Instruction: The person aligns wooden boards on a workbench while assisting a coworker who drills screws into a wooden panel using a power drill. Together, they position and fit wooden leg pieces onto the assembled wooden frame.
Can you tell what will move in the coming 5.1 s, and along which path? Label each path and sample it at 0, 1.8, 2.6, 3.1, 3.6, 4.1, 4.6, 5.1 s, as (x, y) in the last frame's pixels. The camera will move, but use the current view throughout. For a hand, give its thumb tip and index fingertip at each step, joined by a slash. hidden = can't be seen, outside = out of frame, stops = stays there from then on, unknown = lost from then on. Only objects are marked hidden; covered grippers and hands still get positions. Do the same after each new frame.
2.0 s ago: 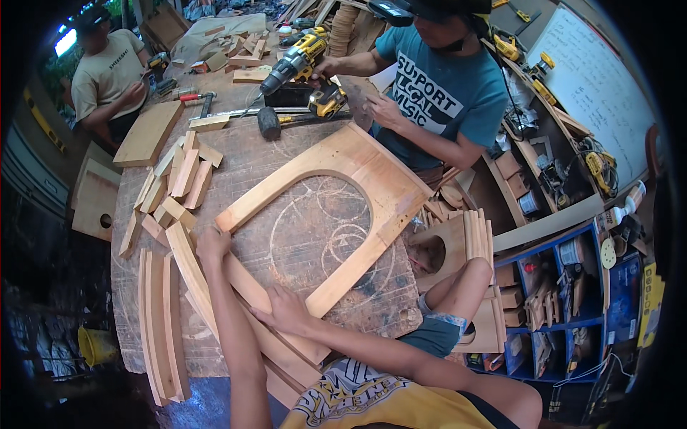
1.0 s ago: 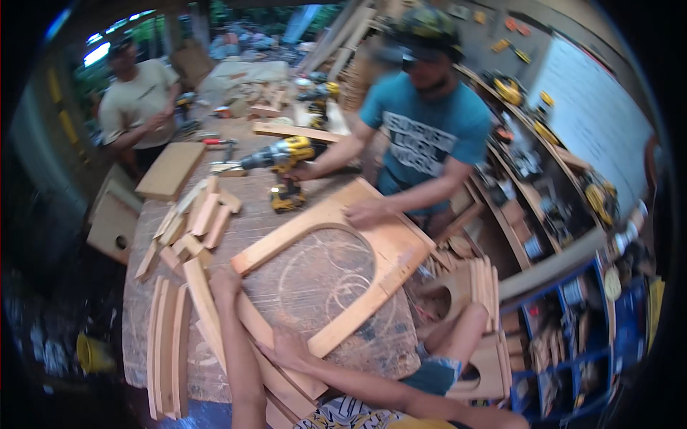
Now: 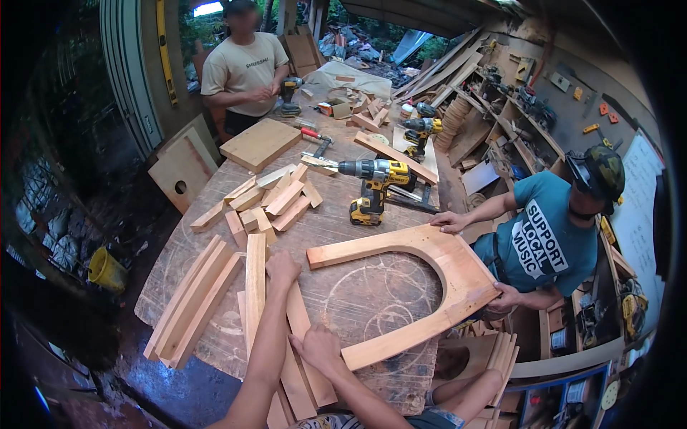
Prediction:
U-shaped wooden panel: (449, 268) (449, 268) (449, 268) (449, 268) (449, 268) (489, 256) (483, 280) (458, 297)
right hand: (291, 335)/(315, 331) (331, 403)/(334, 383) (331, 399)/(332, 378) (332, 399)/(333, 377) (338, 388)/(343, 366) (443, 170)/(455, 161) (432, 214)/(452, 206) (401, 251)/(412, 240)

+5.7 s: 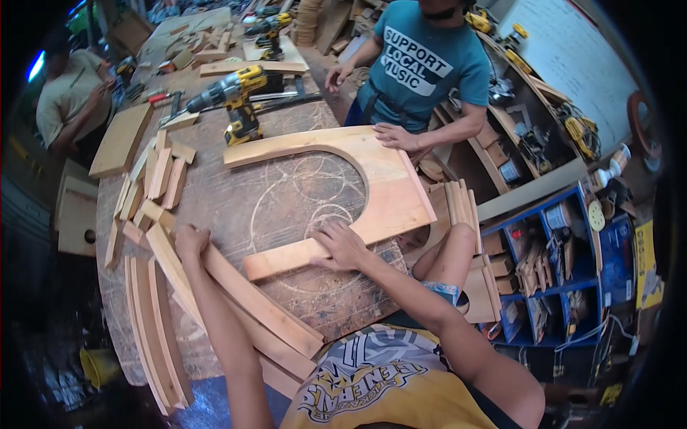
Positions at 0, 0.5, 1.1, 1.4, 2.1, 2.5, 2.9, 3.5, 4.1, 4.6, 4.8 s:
U-shaped wooden panel: (374, 184) (367, 180) (364, 170) stops
long wooden plank: (253, 66) (253, 66) (253, 66) (253, 66) (253, 66) (253, 66) (253, 66) (253, 66) (164, 241) (161, 260) (164, 263)
long wooden plank: (167, 336) (167, 336) (167, 336) (167, 336) (167, 336) (167, 336) (167, 336) (167, 336) (167, 336) (170, 355) (173, 352)
left hand: (203, 230)/(195, 231) (205, 242)/(202, 238) (204, 235)/(197, 233) (201, 235)/(194, 233) (203, 233)/(193, 231) (200, 234)/(190, 234) (204, 231)/(191, 232) (197, 221)/(193, 215) (187, 315)/(161, 310) (181, 314)/(156, 311) (181, 321)/(158, 318)
right hand: (313, 260)/(315, 229) (308, 264)/(311, 231) (301, 295)/(298, 269) (317, 356)/(300, 323) (316, 343)/(301, 318) (316, 339)/(299, 320) (314, 341)/(299, 319) (314, 347)/(299, 319) (317, 341)/(301, 314) (309, 342)/(297, 312) (307, 344)/(296, 313)

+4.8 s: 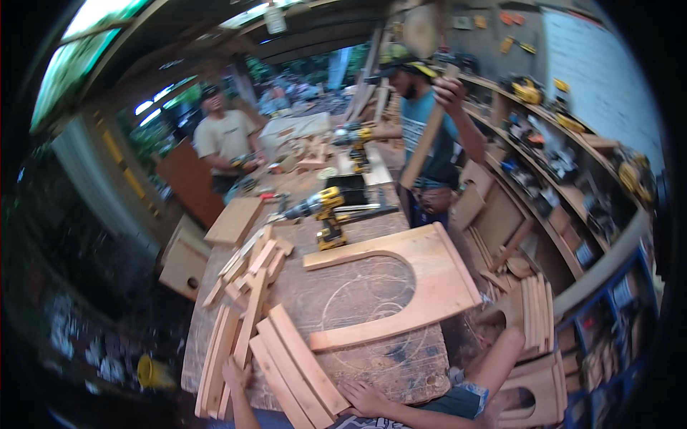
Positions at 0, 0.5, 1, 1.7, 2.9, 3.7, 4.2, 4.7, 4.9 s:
long wooden plank: (250, 316) (247, 313) (241, 336) (247, 344) (247, 343) (239, 349) (235, 348) (239, 350) (240, 349)
long wooden plank: (230, 375) (237, 375) (231, 395) (241, 367) (232, 343) (229, 353) (224, 353) (229, 350) (230, 350)
left hand: (249, 362)/(231, 353) (252, 359)/(234, 354) (256, 383)/(235, 374) (242, 386)/(243, 388) (238, 381)/(230, 378) (250, 391)/(227, 381) (241, 382)/(213, 361) (233, 378)/(201, 352) (234, 377)/(203, 352)

